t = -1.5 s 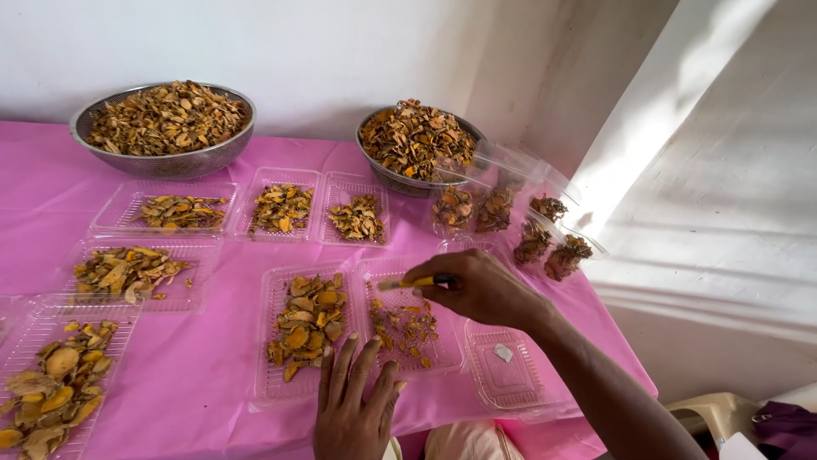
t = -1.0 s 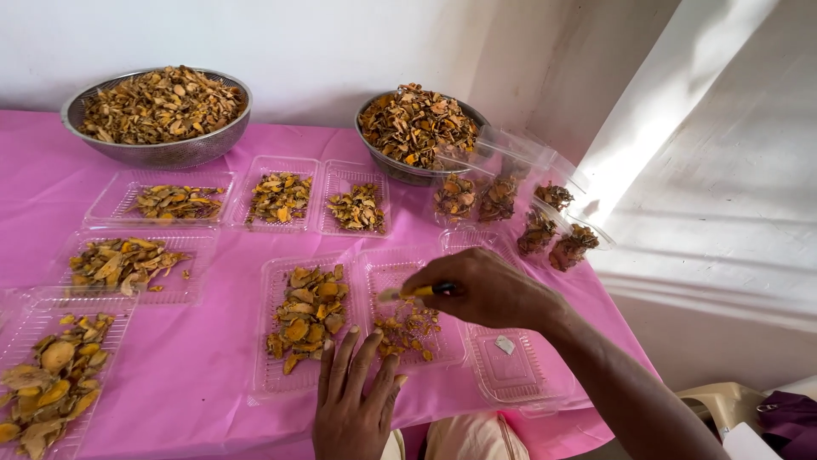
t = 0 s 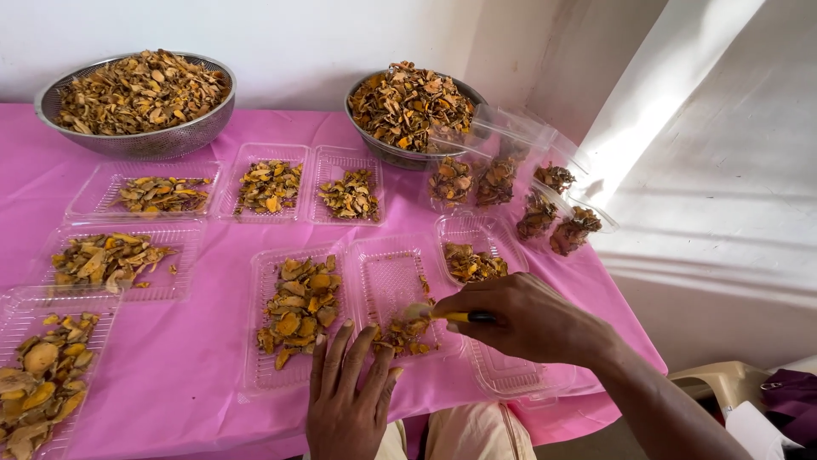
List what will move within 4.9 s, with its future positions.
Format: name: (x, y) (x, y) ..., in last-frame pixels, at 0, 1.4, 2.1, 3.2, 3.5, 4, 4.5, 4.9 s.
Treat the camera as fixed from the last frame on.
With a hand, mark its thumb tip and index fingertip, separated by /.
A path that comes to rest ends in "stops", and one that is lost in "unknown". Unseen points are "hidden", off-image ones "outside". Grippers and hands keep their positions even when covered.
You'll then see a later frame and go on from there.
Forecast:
yellow-handled paintbrush: (447, 314) (415, 307) (441, 243) (461, 248) (476, 239) (476, 243) (521, 188) (516, 188)
pinch of dried turmeric slices: hidden hidden hidden (400, 316) (388, 298) (379, 299) (442, 272) (469, 256)
left hand: (398, 371)/(389, 350) (397, 369)/(388, 352) (379, 351)/(385, 319) (401, 329)/(396, 323) (395, 298)/(395, 300) (390, 291)/(393, 295) (446, 273)/(444, 279) (464, 262)/(468, 263)
right hand: (450, 328)/(427, 314) (421, 318)/(399, 305) (443, 251)/(432, 238) (455, 254)/(449, 253) (473, 241)/(464, 242) (476, 241)/(464, 246) (526, 178)/(504, 192) (518, 178)/(509, 175)

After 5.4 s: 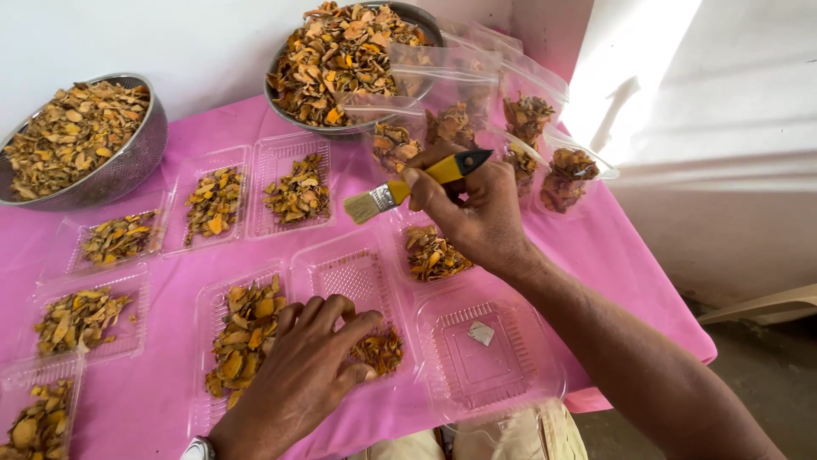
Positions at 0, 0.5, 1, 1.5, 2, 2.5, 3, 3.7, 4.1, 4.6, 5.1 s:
yellow-handled paintbrush: (414, 184) (408, 192) (404, 199) (379, 251) (383, 251) (442, 150) (441, 150) (420, 175) (415, 182) stops
pinch of dried turmeric slices: hidden hidden (360, 338) (319, 309) (322, 288) (388, 250) (413, 247) hidden hidden hidden hidden
left hand: (363, 377)/(381, 321) (367, 370)/(377, 356) (367, 355)/(364, 346) (331, 300)/(331, 294) (323, 296)/(326, 289) (383, 260)/(386, 255) (402, 255)/(409, 258) (333, 385)/(362, 329) (341, 363)/(346, 363) (321, 386)/(328, 352) (310, 373)/(335, 366)
right hand: (408, 173)/(406, 202) (400, 183)/(399, 192) (397, 188)/(393, 198) (370, 243)/(367, 254) (373, 246)/(376, 260) (448, 133)/(437, 137) (440, 133)/(435, 135) (416, 162)/(410, 169) (411, 170)/(405, 176) (407, 175)/(404, 181) (406, 175)/(405, 188)

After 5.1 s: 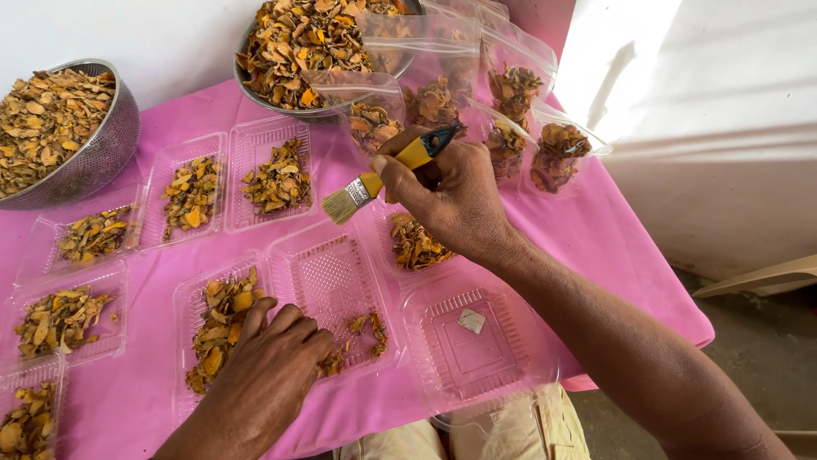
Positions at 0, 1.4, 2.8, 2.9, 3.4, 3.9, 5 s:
yellow-handled paintbrush: (387, 172) (381, 182) (373, 201) (400, 157) (413, 141) (392, 162) (385, 180)
pinch of dried turmeric slices: hidden hidden (315, 288) (335, 272) (402, 228) hidden hidden
left hand: (298, 366)/(324, 358) (322, 370)/(355, 345) (315, 299)/(320, 285) (333, 283)/(335, 273) (397, 244)/(401, 240) (334, 383)/(363, 320) (321, 311)/(325, 301)
right hand: (380, 159)/(380, 174) (373, 170)/(372, 184) (375, 194)/(372, 211) (398, 141)/(389, 153) (406, 122)/(401, 137) (386, 147)/(383, 158) (378, 164)/(375, 178)

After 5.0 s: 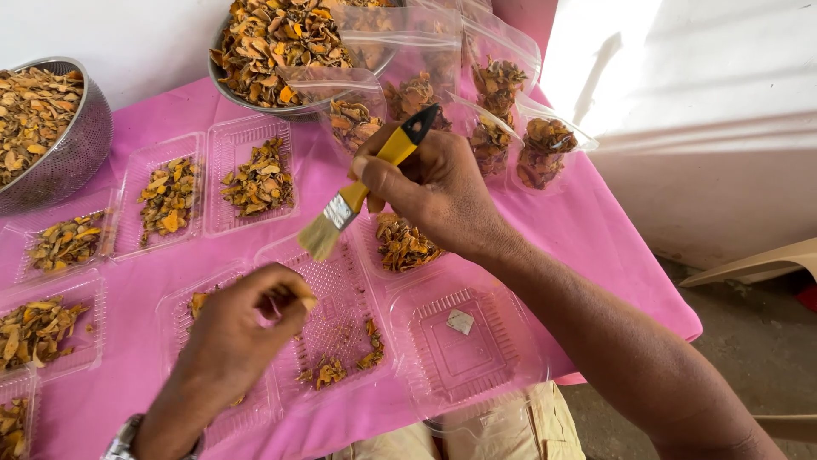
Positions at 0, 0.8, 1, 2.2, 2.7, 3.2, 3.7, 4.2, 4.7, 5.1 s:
yellow-handled paintbrush: (368, 183) (356, 210) (392, 134) (380, 154) (374, 161) (374, 161) (389, 144) (395, 138) (392, 143) (386, 145)
pinch of dried turmeric slices: (308, 302) (290, 281) (347, 253) hidden hidden hidden hidden hidden hidden hidden
pinch of dried turmeric slices: hidden hidden hidden hidden (330, 362) (325, 358) (342, 277) (396, 233) hidden hidden
left hand: (308, 316)/(311, 306) (288, 279)/(288, 274) (350, 254)/(348, 247) (317, 381)/(324, 358) (317, 378)/(325, 376) (320, 376)/(317, 377) (357, 301)/(345, 302) (384, 249)/(392, 256) (358, 336)/(362, 303) (365, 373)/(371, 326)
right hand: (359, 166)/(357, 181) (346, 199)/(348, 210) (390, 117)/(383, 132) (369, 138)/(367, 151) (366, 147)/(365, 155) (365, 149)/(362, 160) (384, 129)/(379, 140) (391, 123)/(385, 125) (384, 126)/(377, 143) (378, 129)/(372, 138)

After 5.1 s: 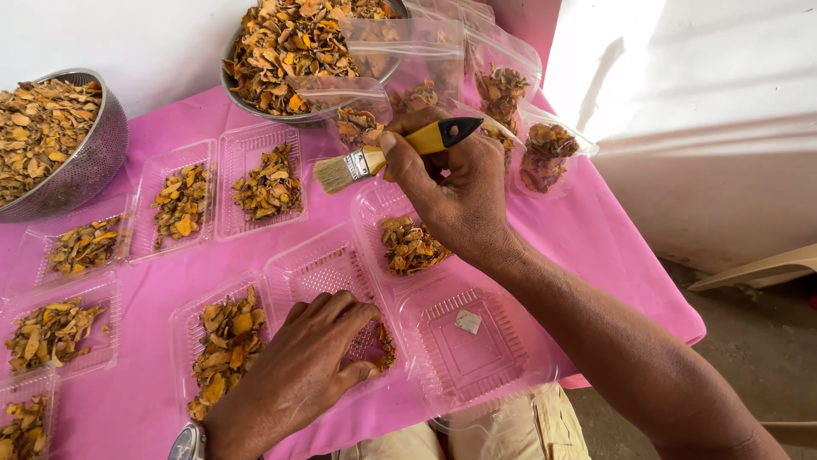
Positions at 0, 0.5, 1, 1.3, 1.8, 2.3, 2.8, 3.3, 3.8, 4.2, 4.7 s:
yellow-handled paintbrush: (393, 151) (391, 154) (390, 158) (390, 158) (391, 157) (384, 167) (379, 317) (372, 363) (383, 388) (367, 390) (647, 370)
pinch of dried turmeric slices: hidden hidden (388, 349) (390, 350) (394, 349) (358, 327) (307, 304) (306, 289) (317, 297) (303, 288) (405, 222)
left hand: (372, 373)/(379, 328) (379, 367)/(385, 343) (381, 356)/(391, 354) (394, 369)/(387, 355) (395, 357)/(381, 364) (371, 347)/(370, 342) (309, 301)/(314, 290) (304, 298)/(310, 284) (309, 304)/(313, 286) (300, 300)/(305, 283) (402, 222)/(407, 223)
right hand: (386, 135)/(380, 144) (383, 139)/(380, 160) (381, 144)/(379, 160) (381, 144)/(374, 163) (381, 143)/(377, 163) (371, 151)/(373, 176) (381, 340)/(373, 303) (376, 382)/(371, 353) (392, 417)/(384, 370) (375, 412)/(365, 378) (666, 392)/(646, 357)

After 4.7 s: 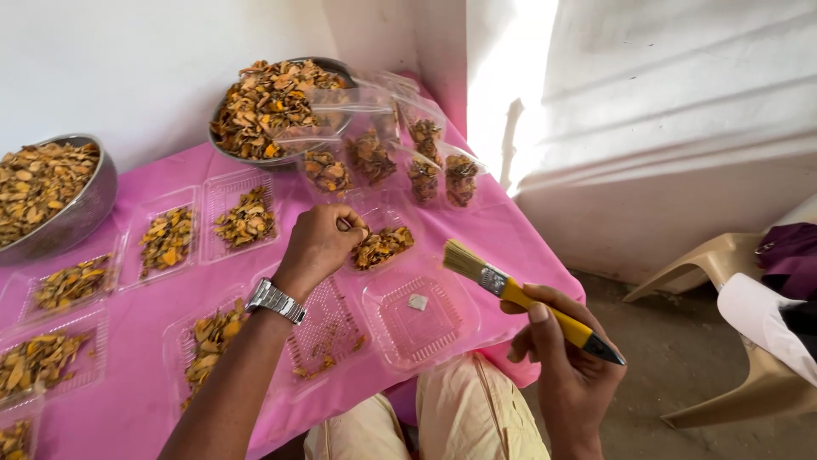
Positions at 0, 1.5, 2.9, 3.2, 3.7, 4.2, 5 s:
yellow-handled paintbrush: (526, 298) (523, 297) (417, 352) (379, 353) (450, 317) (497, 301) (496, 305)
small dried turmeric piece: hidden hidden (307, 327) (305, 307) (354, 245) hidden hidden
left hand: (362, 234)/(365, 235) (315, 362)/(306, 370) (308, 331)/(304, 325) (300, 307)/(296, 309) (350, 246)/(343, 251) (332, 308)/(330, 308) (342, 367)/(339, 361)
right hand: (537, 308)/(526, 291) (551, 305)/(541, 290) (423, 378)/(423, 352) (383, 364)/(389, 350) (466, 332)/(468, 314) (508, 314)/(513, 296) (511, 314)/(511, 299)

